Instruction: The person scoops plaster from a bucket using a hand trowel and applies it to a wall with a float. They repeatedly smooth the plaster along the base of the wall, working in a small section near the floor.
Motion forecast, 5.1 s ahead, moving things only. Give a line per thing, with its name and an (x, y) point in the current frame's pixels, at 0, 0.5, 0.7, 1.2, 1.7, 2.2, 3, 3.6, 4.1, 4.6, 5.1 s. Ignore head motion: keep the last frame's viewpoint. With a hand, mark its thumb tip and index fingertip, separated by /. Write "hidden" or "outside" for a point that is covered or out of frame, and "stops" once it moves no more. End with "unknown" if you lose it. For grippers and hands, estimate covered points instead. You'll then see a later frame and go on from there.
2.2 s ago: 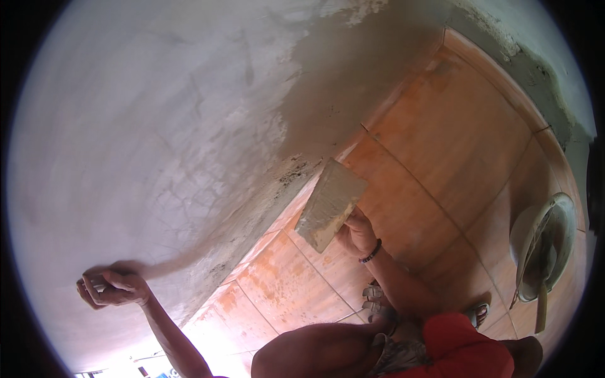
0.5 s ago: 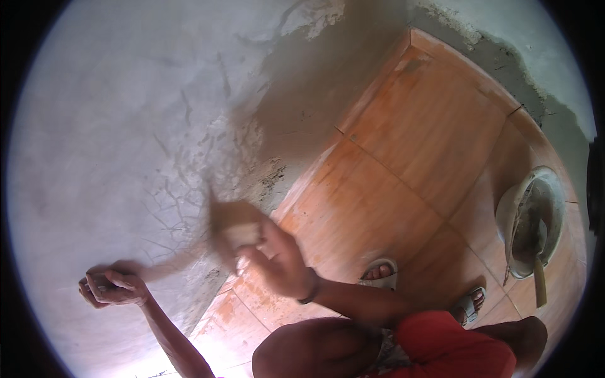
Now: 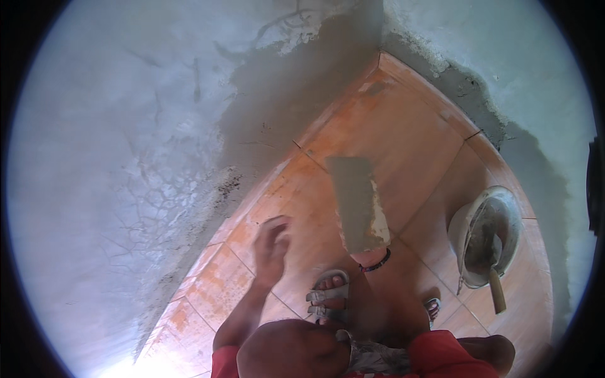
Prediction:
rectangular plastering float: (357, 204) (358, 232) (353, 227) (368, 225) (375, 231) (389, 239) (332, 155) (340, 160) (284, 210) (280, 237) (281, 238)
wooden-handled hand trowel: (494, 265) (494, 265) (494, 265) (494, 260) (511, 271) (481, 215) (386, 218) (353, 195) (370, 193) (341, 155) (333, 160)
left hand: (287, 239)/(283, 221) (338, 232)/(354, 213) (335, 232)/(346, 213) (350, 233)/(355, 212) (357, 238)/(364, 215) (370, 236)/(389, 209) (333, 181)/(302, 160) (342, 193)/(306, 162) (269, 225)/(267, 206) (261, 252)/(264, 230) (266, 253)/(266, 234)
right hand: (370, 206)/(353, 194) (360, 243)/(354, 224) (404, 269)/(396, 259) (490, 285)/(496, 269) (508, 311)/(509, 297) (476, 292)/(480, 260) (389, 261)/(398, 244) (398, 258)/(369, 248) (389, 218)/(389, 219) (354, 167)/(360, 171) (352, 169)/(361, 174)

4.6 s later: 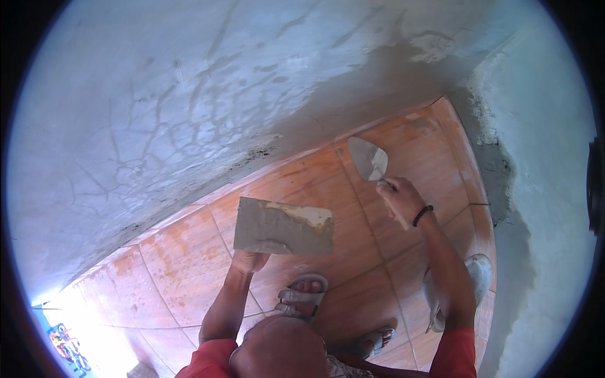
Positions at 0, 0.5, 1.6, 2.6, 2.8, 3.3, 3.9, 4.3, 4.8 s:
rectangular plastering float: (284, 228) (282, 228) (342, 208) (412, 192) (435, 213) (424, 239) (444, 195) (494, 148) (481, 205)
wooden-handled hand trowel: (376, 172) (367, 173) (432, 209) (498, 315) (485, 337) (471, 326) (439, 314) (441, 314) (461, 316)
white plaster bucket: (463, 288) (463, 288) (463, 288) (463, 288) (463, 288) (466, 285) (423, 285) (424, 277) (424, 277)
left hand: (259, 238)/(266, 213) (262, 239)/(264, 217) (325, 211)/(329, 184) (391, 199)/(398, 182) (415, 216)/(423, 197) (407, 246)/(416, 227) (437, 206)/(440, 181) (488, 154)/(488, 137) (469, 211)/(481, 196)
right hand: (381, 188)/(383, 193) (379, 189)/(383, 196) (454, 264)/(429, 245) (454, 331)/(458, 330) (456, 340)/(457, 338) (447, 321)/(447, 316) (411, 314)/(416, 308) (414, 311)/(415, 309) (430, 324)/(434, 323)

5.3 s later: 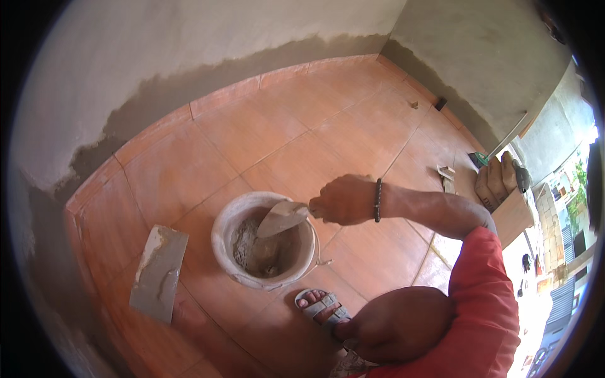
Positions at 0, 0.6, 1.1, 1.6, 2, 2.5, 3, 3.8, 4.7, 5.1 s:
rectangular plastering float: (159, 273) (163, 275) (171, 272) (179, 270) (183, 265) (185, 251) (206, 216) (184, 203) (182, 288) (84, 291)
wooden-handled hand trowel: (291, 215) (293, 214) (286, 223) (282, 240) (293, 245) (298, 218) (273, 202) (303, 209) (310, 217) (310, 217)
left hand: (164, 297)/(145, 284) (171, 298)/(150, 289) (166, 299)/(152, 287) (166, 299)/(157, 285) (180, 290)/(167, 279) (192, 266)/(175, 261) (225, 232)/(189, 235) (190, 242)/(166, 237) (158, 297)/(154, 266) unknown
right hand: (324, 219)/(321, 207) (309, 215)/(312, 214) (293, 227)/(299, 223) (285, 249)/(293, 245) (298, 243)/(306, 244) (329, 228)/(312, 230) (276, 251)/(275, 230) (325, 242)/(313, 234) (177, 271)/(157, 272) (85, 271)/(77, 288)

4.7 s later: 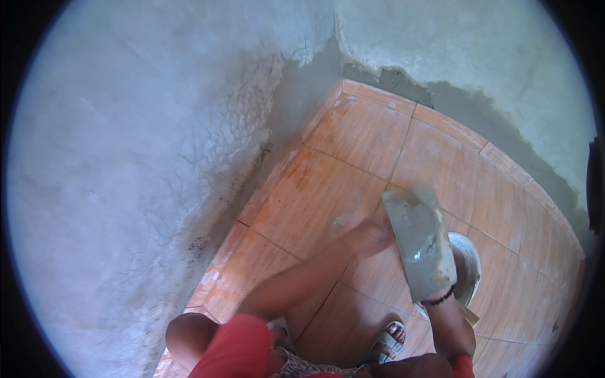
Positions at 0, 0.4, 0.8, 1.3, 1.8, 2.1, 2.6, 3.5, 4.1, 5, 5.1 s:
rectangular plastering float: (420, 242) (354, 154) (314, 173) (294, 176) (272, 160) (266, 171) (280, 155) (279, 185) (282, 183) (284, 177) (303, 166)
left hand: (404, 227)/(416, 212) (87, 184)/(65, 157) (44, 174)/(24, 155) (47, 177)/(27, 155) (42, 173)/(25, 151) (42, 179)/(23, 158) (41, 175)/(24, 156) (46, 175)/(30, 149) (41, 177)/(26, 153) (36, 177)/(21, 157) (41, 175)/(26, 154)
right hand: (434, 234)/(420, 218) (372, 151)/(352, 147) (320, 175)/(316, 166) (300, 177)/(303, 167) (271, 162)/(287, 151) (263, 180)/(275, 166) (283, 154)/(294, 147) (286, 186)/(285, 180) (281, 184)/(284, 177) (296, 178)/(289, 171) (312, 166)/(307, 162)

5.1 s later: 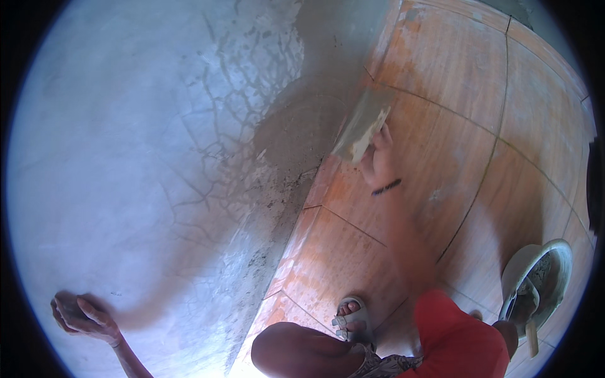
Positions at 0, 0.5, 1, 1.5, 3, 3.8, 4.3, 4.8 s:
rectangular plastering float: (364, 125) (339, 98) (383, 78) (337, 114) (286, 196) (254, 188) (370, 84) (301, 132)
right hand: (377, 125)/(370, 115) (342, 98)/(358, 90) (383, 82)/(392, 66) (345, 126)/(351, 103) (285, 202)/(299, 187) (251, 205)/(270, 179) (371, 89)/(382, 71) (316, 147)/(317, 118)

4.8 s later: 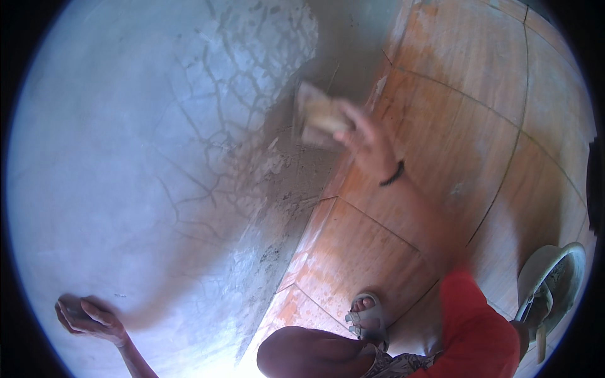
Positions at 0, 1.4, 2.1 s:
rectangular plastering float: (320, 116) (265, 190) (379, 66)
right hand: (338, 133)/(338, 101) (277, 205)/(291, 174) (387, 76)/(390, 55)

